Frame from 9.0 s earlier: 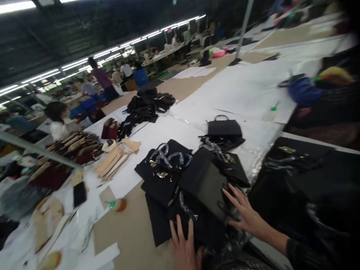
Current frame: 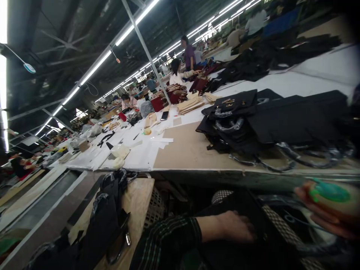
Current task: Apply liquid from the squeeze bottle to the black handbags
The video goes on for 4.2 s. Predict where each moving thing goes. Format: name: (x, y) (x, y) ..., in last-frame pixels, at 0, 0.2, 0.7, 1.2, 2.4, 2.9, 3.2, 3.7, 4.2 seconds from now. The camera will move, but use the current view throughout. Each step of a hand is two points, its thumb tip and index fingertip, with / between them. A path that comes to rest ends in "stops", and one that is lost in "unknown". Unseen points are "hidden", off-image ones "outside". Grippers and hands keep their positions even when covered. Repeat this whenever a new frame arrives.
black handbag with gold clasp: (247, 236) (249, 234) (254, 227) (268, 231) (279, 262) (286, 263) (287, 267) outside (273, 258)
left hand: (251, 239)/(250, 239) (247, 241)/(250, 242) (242, 238)/(244, 238) (260, 221)/(254, 205) (266, 216)/(248, 194) (279, 247)/(270, 243) (279, 269)/(271, 247) outside/(295, 245) (244, 218)/(246, 220)

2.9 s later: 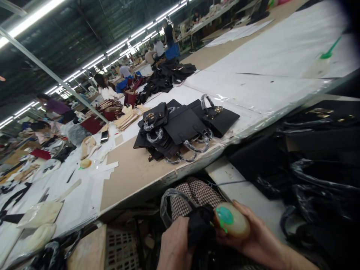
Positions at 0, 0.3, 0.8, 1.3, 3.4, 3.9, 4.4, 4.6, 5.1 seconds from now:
squeeze bottle with green nozzle: (231, 221) (240, 224) (226, 221) (250, 213) hidden (220, 197) (220, 188) (220, 184) (225, 204)
black handbag with gold clasp: (204, 241) (207, 242) (201, 254) (197, 245) (192, 210) (198, 215) (197, 221) (186, 223) (144, 241)
left hand: (197, 233)/(196, 230) (204, 249)/(197, 231) (207, 251)/(201, 226) (176, 223)/(179, 222) (191, 217)/(188, 214) (190, 215)/(191, 204) (194, 215)/(197, 213) (177, 218)/(182, 212) (123, 236)/(115, 235)
right hand: (230, 201)/(220, 211) (240, 206)/(227, 218) (225, 202)/(210, 209) (248, 194)/(231, 205) unknown

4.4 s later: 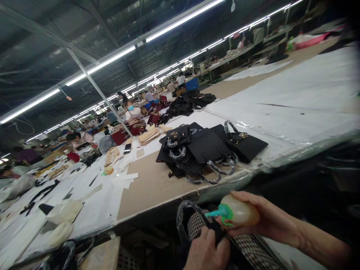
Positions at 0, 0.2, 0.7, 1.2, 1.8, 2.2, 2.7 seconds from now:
squeeze bottle with green nozzle: (253, 213) (253, 208) (261, 229) (272, 239) (256, 230) (257, 226) (259, 232)
black handbag with gold clasp: (225, 254) (212, 254) (166, 258) outside outside outside outside
left hand: (222, 245)/(225, 243) (201, 245)/(206, 239) (147, 244)/(139, 241) outside/(196, 261) (194, 239)/(192, 234) (203, 241)/(200, 235) (205, 246)/(202, 238)

